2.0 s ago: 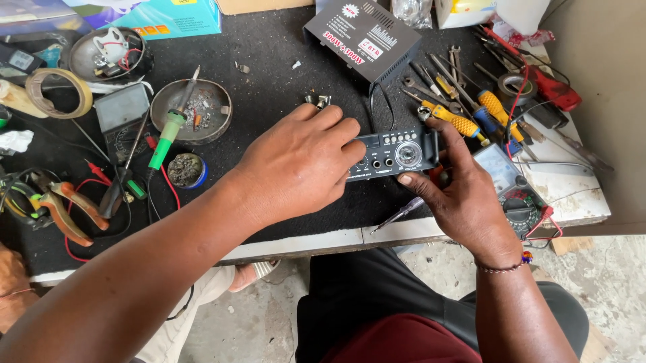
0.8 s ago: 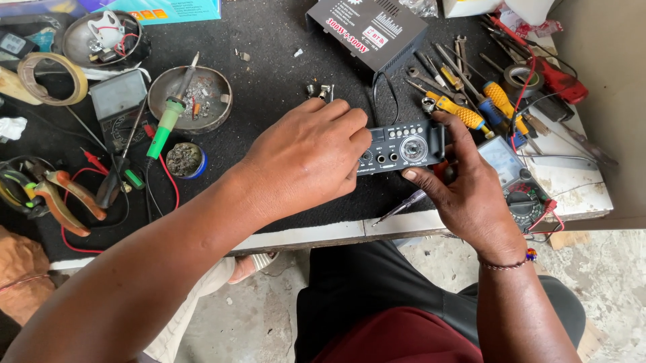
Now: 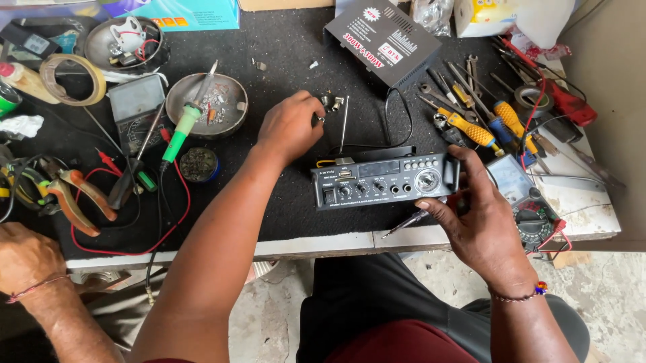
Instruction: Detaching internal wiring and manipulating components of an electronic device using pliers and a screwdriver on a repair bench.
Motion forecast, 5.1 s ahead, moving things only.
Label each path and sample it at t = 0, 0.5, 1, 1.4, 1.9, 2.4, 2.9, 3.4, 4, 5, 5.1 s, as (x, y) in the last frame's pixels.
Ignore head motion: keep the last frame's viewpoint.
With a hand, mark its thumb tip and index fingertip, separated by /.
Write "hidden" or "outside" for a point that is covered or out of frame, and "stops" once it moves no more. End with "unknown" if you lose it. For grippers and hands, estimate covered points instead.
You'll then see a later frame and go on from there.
small black amplifier with open chassis: (385, 179) (384, 175) (384, 169) (381, 169) (371, 166) (360, 167) (357, 166) stops
orange and grey long-nose pliers: (456, 202) (456, 199) (494, 227) (478, 177) (392, 154) (374, 160) (370, 160) (354, 161) (352, 156) (361, 161) (364, 162)
small metal nut: (320, 121) (320, 128) (319, 136) stops
left hand: (317, 123)/(321, 116) (339, 184)/(344, 140) (361, 199)/(343, 177) (360, 199)/(343, 174) (359, 194)/(349, 163) stops
right hand: (421, 205)/(451, 151) (419, 198)/(450, 143) (484, 185)/(477, 168) (565, 136)/(539, 87) (432, 134)/(437, 59) (398, 163)/(405, 91) (386, 167)/(399, 86) (368, 164)/(373, 111) (357, 151)/(366, 109) (368, 154)/(367, 132) (369, 158)/(369, 135)

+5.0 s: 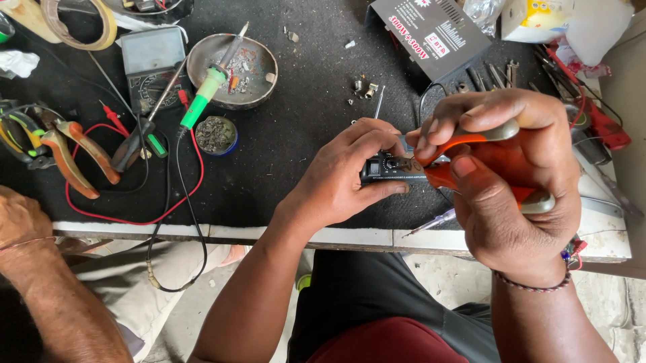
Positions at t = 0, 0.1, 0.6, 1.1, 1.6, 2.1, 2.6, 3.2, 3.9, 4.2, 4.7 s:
small black amplifier with open chassis: (406, 161) (405, 162) (407, 158) (411, 156) (415, 152) (412, 153) (420, 150) (408, 153) (401, 154) (400, 156) (424, 152)
orange and grey long-nose pliers: (459, 161) (462, 163) (464, 162) (467, 157) (472, 137) (459, 131) (456, 135) (444, 133) (451, 127) (453, 127) (484, 128)
left hand: (407, 187)/(398, 156) (408, 187)/(397, 156) (406, 187)/(395, 154) (408, 181)/(392, 153) (408, 182)/(397, 147) (409, 180)/(397, 144) (408, 181)/(396, 145) (409, 182)/(393, 147) (408, 182)/(396, 144) (408, 181)/(398, 142) (407, 184)/(398, 151)
right hand: (466, 155)/(479, 129) (466, 159)/(479, 134) (482, 164)/(531, 85) (471, 159)/(516, 123) (492, 150)/(531, 57) (479, 132)/(499, 50) (484, 138)/(515, 40) (459, 125)/(465, 71) (445, 129)/(455, 85) (441, 135)/(444, 95) (512, 109)/(518, 29)

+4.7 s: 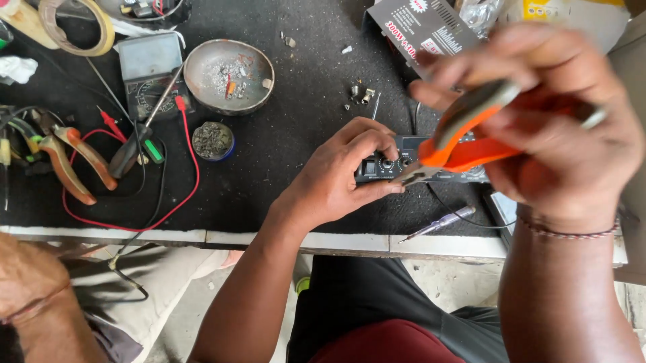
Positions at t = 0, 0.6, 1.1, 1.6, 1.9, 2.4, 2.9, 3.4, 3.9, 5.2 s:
small black amplifier with open chassis: (418, 159) (437, 168) (434, 161) (437, 160) (435, 164) (438, 167) stops
orange and grey long-nose pliers: (474, 139) (520, 215) (498, 201) stops
left hand: (402, 191)/(392, 159) (403, 196)/(392, 168) (395, 178)/(404, 160) (400, 154)/(391, 163) (398, 163)/(391, 157) (395, 166)/(384, 158) (405, 162)/(393, 159) (404, 167)/(396, 159) (391, 184)/(397, 169) (395, 177)/(408, 157)
right hand: (502, 121)/(506, 43) (475, 210)/(532, 152) (466, 188)/(515, 137) (468, 189)/(517, 139) (469, 191)/(518, 144) stops

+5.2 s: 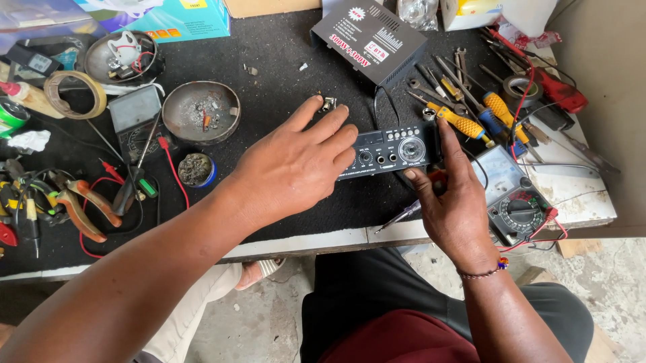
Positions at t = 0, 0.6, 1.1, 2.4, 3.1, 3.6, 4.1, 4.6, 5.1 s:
small black amplifier with open chassis: (376, 152) (376, 152) (375, 151) (375, 151) (374, 152) (374, 153) (369, 159) (370, 165) (370, 172)
orange and grey long-nose pliers: (438, 179) (438, 180) (438, 179) (437, 178) (436, 179) (436, 180) (436, 183) (437, 189) (437, 197)
small metal nut: hidden hidden hidden hidden hidden hidden (291, 90) (306, 127) (307, 130)
left hand: (334, 171)/(343, 151) (335, 176)/(339, 144) (335, 166)/(340, 151) (340, 169)/(339, 142) (331, 178)/(340, 146) (334, 175)/(339, 146) (290, 94)/(283, 88) (304, 129)/(303, 126) (320, 195)/(311, 150)
right hand: (409, 171)/(446, 120) (409, 171)/(446, 120) (408, 170)/(444, 118) (409, 171)/(445, 121) (408, 170)/(445, 121) (408, 171)/(445, 122) (408, 176)/(445, 125) (409, 184)/(444, 133) (408, 194)/(443, 143)

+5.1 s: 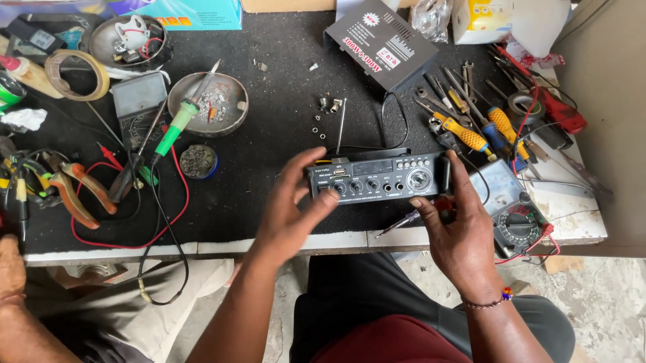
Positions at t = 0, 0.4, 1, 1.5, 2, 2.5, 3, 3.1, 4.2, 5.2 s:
small black amplifier with open chassis: (378, 176) (378, 185) (376, 204) (377, 203) (370, 198) (362, 187) (362, 184) (363, 181) (372, 185) (388, 188)
orange and grey long-nose pliers: (444, 207) (450, 215) (451, 281) (454, 289) (461, 293) (434, 207) hidden hidden (507, 353) outside
clear tester screwdriver: (401, 222) (401, 222) hidden hidden hidden (394, 234) (513, 185) (513, 166) (493, 151) (493, 151)
left hand: (332, 196)/(323, 151) (353, 213)/(309, 159) (333, 216)/(313, 196) (332, 213)/(315, 192) (327, 211)/(312, 182) (313, 197)/(304, 172) (326, 204)/(302, 174) (329, 207)/(306, 175) (356, 229)/(309, 177) (369, 233)/(341, 178)
right hand: (415, 201)/(453, 153) (424, 213)/(454, 163) (435, 250)/(454, 204) (438, 257)/(450, 217) (445, 258)/(442, 231) (407, 228)/(403, 220) (510, 191)/(503, 179) (514, 171)/(508, 157) (527, 328)/(517, 317) outside

